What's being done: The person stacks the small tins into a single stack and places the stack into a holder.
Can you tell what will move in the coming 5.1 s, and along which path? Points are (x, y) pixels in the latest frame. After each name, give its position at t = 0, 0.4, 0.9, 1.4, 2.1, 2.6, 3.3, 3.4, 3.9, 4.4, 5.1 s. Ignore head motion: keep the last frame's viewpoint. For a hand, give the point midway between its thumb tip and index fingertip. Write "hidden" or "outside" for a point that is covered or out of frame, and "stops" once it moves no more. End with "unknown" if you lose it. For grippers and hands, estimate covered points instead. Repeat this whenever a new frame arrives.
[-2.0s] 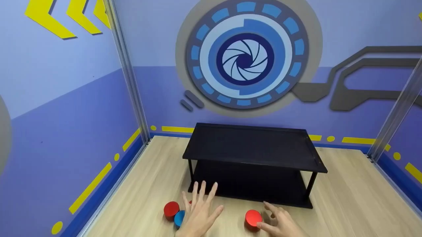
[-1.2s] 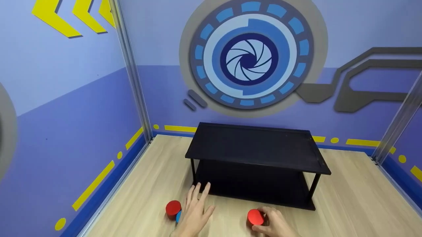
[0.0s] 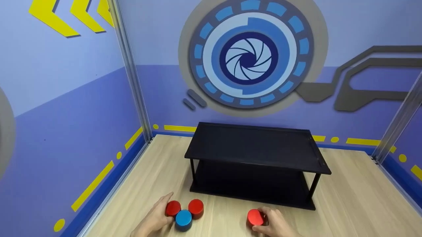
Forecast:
small red tin: (173, 209) (174, 209) (173, 207) (175, 202) (187, 199) (197, 199) (209, 199) (210, 199) (219, 198) (228, 200) (240, 204)
left hand: (175, 207) (178, 210) (178, 210) (179, 204) (191, 202) (202, 201) (214, 201) (215, 200) (224, 200) (233, 202) (245, 206)

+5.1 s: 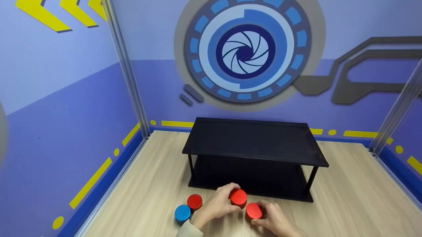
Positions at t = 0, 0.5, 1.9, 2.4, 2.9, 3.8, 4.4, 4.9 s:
small red tin: (238, 198) (247, 202) (254, 206) stops
left hand: (243, 200) (252, 204) (259, 208) (257, 206) (234, 201) (190, 210) (188, 216) (189, 215)

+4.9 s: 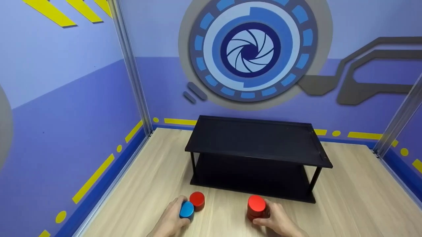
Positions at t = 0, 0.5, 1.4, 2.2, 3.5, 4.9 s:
small blue tin: (187, 211) (191, 206) (210, 196) (233, 191) (257, 197) (257, 197)
left hand: (191, 213) (195, 207) (215, 198) (238, 192) (262, 198) (244, 195)

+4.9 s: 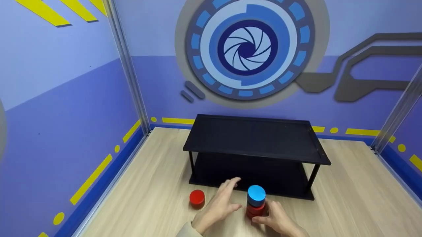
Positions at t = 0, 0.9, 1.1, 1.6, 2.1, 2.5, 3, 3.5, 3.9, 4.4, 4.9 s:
small red tin: (197, 199) (197, 199) (199, 197) (198, 198) (199, 198) (204, 195) (211, 192) (222, 186) (230, 183) (241, 180) (255, 186)
left hand: (243, 193) (205, 196) (204, 198) (203, 200) (202, 201) (207, 199) (215, 194) (226, 188) (234, 184) (248, 181) (260, 186)

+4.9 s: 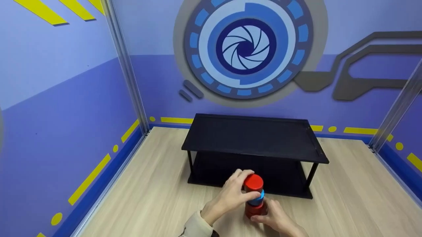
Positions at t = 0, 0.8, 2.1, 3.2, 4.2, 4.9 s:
small red tin: (253, 214) (253, 214) (253, 214) (250, 201) (251, 180) (252, 161)
small red tin: (255, 207) (255, 207) (254, 208) (250, 194) (252, 173) (252, 154)
small blue tin: (258, 197) (258, 197) (255, 201) (252, 187) (253, 164) (254, 144)
small red tin: (254, 184) (256, 187) (255, 188) (253, 174) (255, 148) (256, 128)
left hand: (259, 184) (262, 188) (255, 211) (252, 199) (252, 179) (251, 162)
right hand: (254, 210) (254, 210) (255, 211) (253, 200) (253, 179) (253, 161)

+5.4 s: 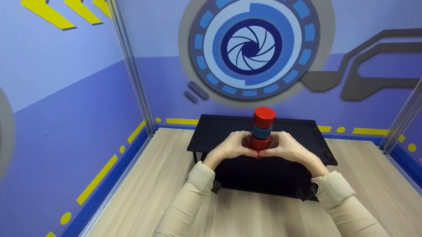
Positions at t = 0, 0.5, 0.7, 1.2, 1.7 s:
left hand: (259, 150) (261, 142) stops

